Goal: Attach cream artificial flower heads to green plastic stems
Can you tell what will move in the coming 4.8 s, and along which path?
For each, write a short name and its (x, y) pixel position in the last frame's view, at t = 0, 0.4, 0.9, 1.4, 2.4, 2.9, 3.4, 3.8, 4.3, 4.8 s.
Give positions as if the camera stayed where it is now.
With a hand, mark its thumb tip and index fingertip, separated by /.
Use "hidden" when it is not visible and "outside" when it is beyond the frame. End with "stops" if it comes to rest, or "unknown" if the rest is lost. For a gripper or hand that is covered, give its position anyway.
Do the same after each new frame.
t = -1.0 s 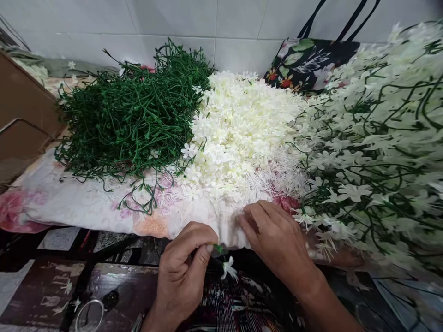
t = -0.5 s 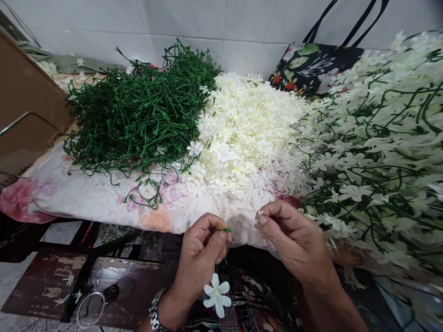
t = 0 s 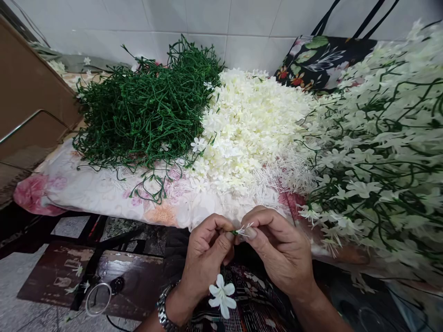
green plastic stem with a cream flower: (224, 269) (218, 266) (209, 251) (209, 247) (207, 238) (208, 245) (207, 247) (213, 252) (209, 253) (223, 259)
white plastic stamen: (243, 231) (237, 227) (237, 227) (251, 209) (233, 205) (232, 212) (230, 216) (230, 217) (230, 218) (231, 223)
cream flower head: hidden hidden hidden hidden (225, 209) (227, 214) (225, 219) (227, 219) (227, 218) (226, 223)
left hand: (234, 231)/(233, 238) (233, 230)/(230, 239) (223, 218)/(223, 224) (191, 187)/(198, 187) (230, 208)/(221, 215) (231, 214)/(222, 219) (223, 214)/(221, 215) (226, 219)/(226, 222) (225, 218)/(223, 222) (225, 223)/(240, 229)
right hand: (246, 229)/(246, 235) (241, 231)/(239, 227) (246, 225)/(235, 228) (258, 213)/(250, 210) (241, 207)/(236, 215) (240, 211)/(234, 220) (239, 218)/(232, 223) (237, 221)/(231, 230) (231, 221)/(226, 218) (235, 225)/(230, 230)

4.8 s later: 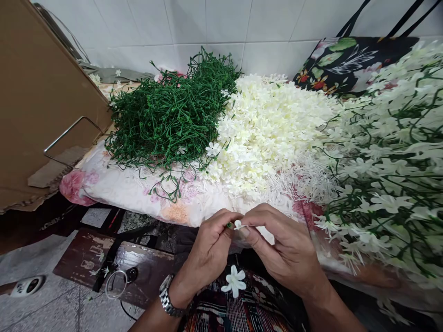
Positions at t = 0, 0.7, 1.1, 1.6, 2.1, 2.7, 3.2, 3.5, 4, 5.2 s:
green plastic stem with a cream flower: (233, 258) (245, 255) (234, 255) (234, 254) (234, 247) (237, 249) (237, 248) (236, 248) (232, 250) (227, 255)
white plastic stamen: (242, 225) (245, 222) (242, 223) (239, 223) (241, 221) (243, 222) (238, 218) (236, 218) (239, 221) (240, 224)
left hand: (236, 225)/(251, 232) (240, 221)/(237, 229) (236, 222)/(237, 231) (235, 223)/(234, 231) (231, 220)/(229, 228) (228, 223)/(236, 230) (226, 220)/(234, 228) (225, 218)/(232, 227) (225, 222)/(229, 228) (227, 226)/(236, 233)
right hand: (246, 227)/(241, 231) (247, 224)/(243, 229) (243, 225)/(239, 230) (240, 225)/(235, 227) (245, 227)/(240, 217) (246, 222)/(243, 228) (242, 218)/(238, 224) (240, 217)/(236, 222) (247, 224)/(242, 223) (246, 223)/(238, 229)

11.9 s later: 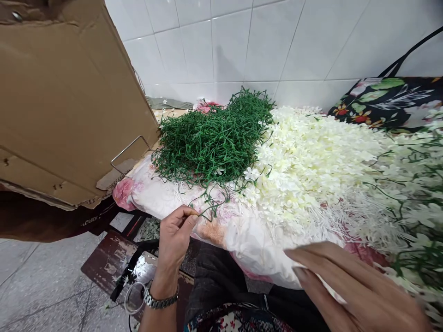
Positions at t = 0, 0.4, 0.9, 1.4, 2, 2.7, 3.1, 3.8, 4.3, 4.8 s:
green plastic stem: (203, 213) (228, 237) (242, 257) (228, 237) (274, 221) (255, 215) (254, 226) (253, 240) (252, 242) (261, 254)
white plastic stamen: hidden hidden (258, 238) (315, 246) (317, 241) (319, 241) (287, 237) (283, 238) (287, 248) (301, 249)
cream flower head: hidden hidden hidden hidden hidden (270, 213) (276, 233) (277, 242) (281, 248) (296, 254)
left hand: (196, 216)/(198, 220) (218, 241)/(226, 246) (254, 257)/(250, 233) (243, 231)/(247, 235) (265, 216)/(278, 220) (266, 214)/(271, 217) (285, 235)/(277, 233) (279, 242)/(281, 242) (280, 245)/(275, 243) (269, 245)/(285, 240)
right hand: (287, 267)/(274, 255) (240, 230)/(231, 218) (260, 248)/(259, 242) (318, 251)/(304, 249) (326, 246)/(318, 251) (329, 244)/(321, 244) (301, 245)/(293, 248) (294, 248)/(283, 250) (290, 249)/(283, 250) (306, 252)/(306, 259)

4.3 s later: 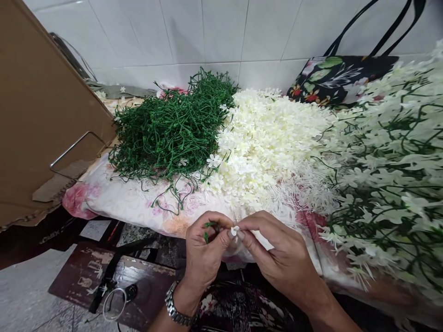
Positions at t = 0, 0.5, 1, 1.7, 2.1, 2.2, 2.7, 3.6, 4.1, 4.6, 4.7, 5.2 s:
green plastic stem: (209, 231) (219, 241) (228, 253) (226, 248) (229, 246) (228, 246) (232, 247) (225, 247) (230, 249) stops
white plastic stamen: (239, 231) (250, 229) (245, 232) (242, 230) (243, 230) (243, 229) (241, 229) (245, 232) stops
cream flower head: (235, 231) (245, 235) (241, 236) (238, 233) (239, 232) (238, 232) (238, 231) (239, 233) stops
left hand: (234, 228)/(231, 228) (226, 230)/(240, 223) (229, 241)/(244, 226) (229, 235)/(238, 248) (227, 234)/(228, 251) (228, 235)/(229, 251) (229, 237)/(231, 249) (228, 233)/(236, 247) (228, 237)/(240, 245) stops
right hand: (242, 231)/(236, 233) (253, 231)/(253, 239) (253, 234)/(249, 240) (245, 231)/(243, 238) (243, 229)/(241, 234) (244, 229)/(242, 234) (244, 229)/(242, 235) (253, 236)/(245, 227) (250, 233)/(243, 239) stops

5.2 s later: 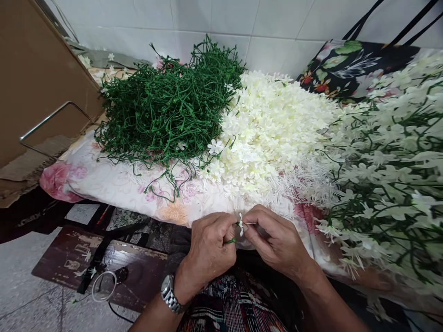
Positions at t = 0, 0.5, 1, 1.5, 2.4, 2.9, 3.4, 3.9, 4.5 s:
green plastic stem: (231, 239) (236, 238) (230, 237) (224, 238) (230, 235) (233, 234) (221, 225) (221, 225) (222, 221)
left hand: (226, 226)/(238, 233) (227, 224)/(236, 236) (229, 222)/(237, 230) (225, 226)/(235, 231) (230, 220)/(239, 230) (230, 220)/(241, 229) (229, 218)/(235, 228) (233, 219)/(234, 231) (227, 215)/(233, 207)
right hand: (249, 223)/(244, 229) (247, 221)/(243, 230) (247, 221)/(243, 226) (247, 224)/(242, 228) (247, 219)/(243, 224) (247, 217)/(243, 222) (249, 222)/(244, 220) (250, 222)/(240, 225) (252, 231)/(246, 235)

